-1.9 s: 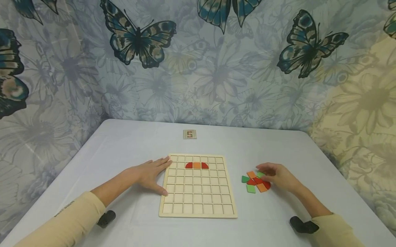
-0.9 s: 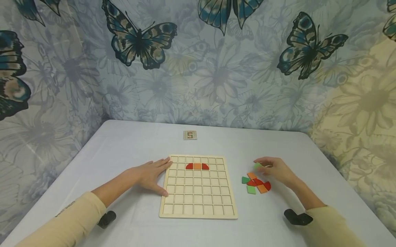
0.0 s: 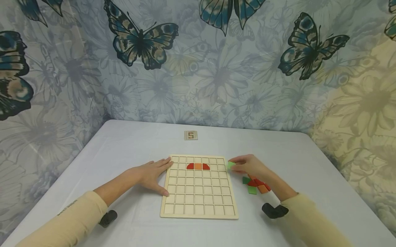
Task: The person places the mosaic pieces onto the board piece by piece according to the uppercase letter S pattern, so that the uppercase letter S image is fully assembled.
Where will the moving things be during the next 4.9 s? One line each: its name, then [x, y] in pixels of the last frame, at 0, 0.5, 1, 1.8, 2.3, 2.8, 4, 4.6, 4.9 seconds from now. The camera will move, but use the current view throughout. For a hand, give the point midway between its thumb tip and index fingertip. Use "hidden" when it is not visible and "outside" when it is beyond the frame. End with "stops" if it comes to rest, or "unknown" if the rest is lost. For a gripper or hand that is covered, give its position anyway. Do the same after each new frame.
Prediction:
light green square tile: [231, 165] [219, 167] [207, 169] [192, 172] [193, 173] [191, 173] stops
right hand: [236, 165] [223, 167] [212, 169] [197, 171] [198, 171] [197, 172] [221, 154] [247, 156] [258, 159]

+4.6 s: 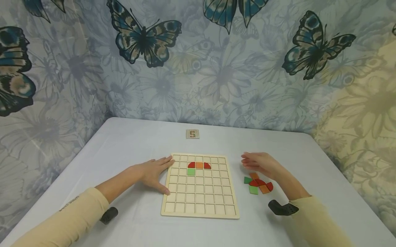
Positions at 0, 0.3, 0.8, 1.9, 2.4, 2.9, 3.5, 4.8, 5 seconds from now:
red quarter-circle tile: [270, 187] [270, 187] [270, 187] [270, 187] [272, 188] [273, 188] [273, 183] [241, 170] [233, 171]
right hand: [249, 156] [260, 159] [270, 165] [275, 179] [274, 187] [274, 187] [275, 184] [246, 171] [239, 172]

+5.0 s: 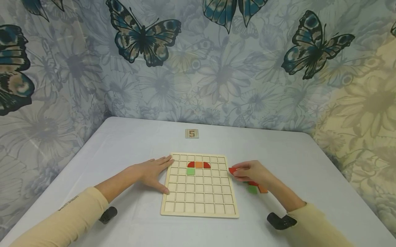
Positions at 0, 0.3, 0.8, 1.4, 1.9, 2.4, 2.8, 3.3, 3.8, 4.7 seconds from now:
red quarter-circle tile: [233, 170] [224, 172] [212, 175] [200, 177] [194, 178] stops
right hand: [239, 171] [229, 173] [218, 176] [205, 178] [199, 179] [198, 179] [198, 178] [197, 181] [198, 180] [201, 175]

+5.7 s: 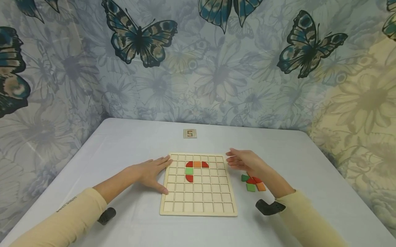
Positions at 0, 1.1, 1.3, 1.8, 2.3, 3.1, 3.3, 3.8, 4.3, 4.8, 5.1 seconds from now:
orange square tile: [251, 174] [251, 174] [251, 174] [251, 174] [250, 172] [250, 169] [250, 166] [239, 167] [229, 168] [218, 172] [210, 173]
right hand: [234, 153] [254, 159] [254, 161] [254, 170] [252, 171] [253, 168] [253, 165] [244, 165] [233, 168] [222, 171] [215, 173]

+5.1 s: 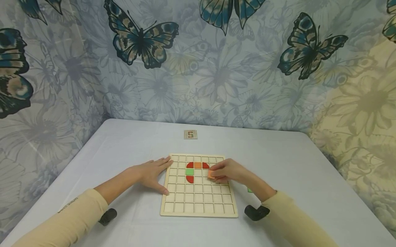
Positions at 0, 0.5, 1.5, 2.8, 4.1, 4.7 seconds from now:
orange square tile: [211, 174] [202, 177] [200, 180] stops
right hand: [215, 174] [206, 176] [203, 177] [206, 176] [246, 161] [247, 171]

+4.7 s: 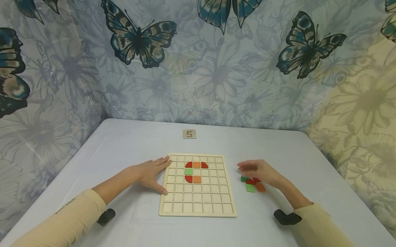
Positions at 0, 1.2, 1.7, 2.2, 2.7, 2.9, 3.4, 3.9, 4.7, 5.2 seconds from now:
dark green tile: [244, 179] [242, 175] [240, 166] [232, 166] [225, 167] [221, 168] [214, 173] [209, 176] [207, 179] [205, 179]
right hand: [245, 171] [245, 175] [242, 167] [237, 166] [230, 168] [228, 169] [221, 172] [215, 176] [215, 180] [213, 180]

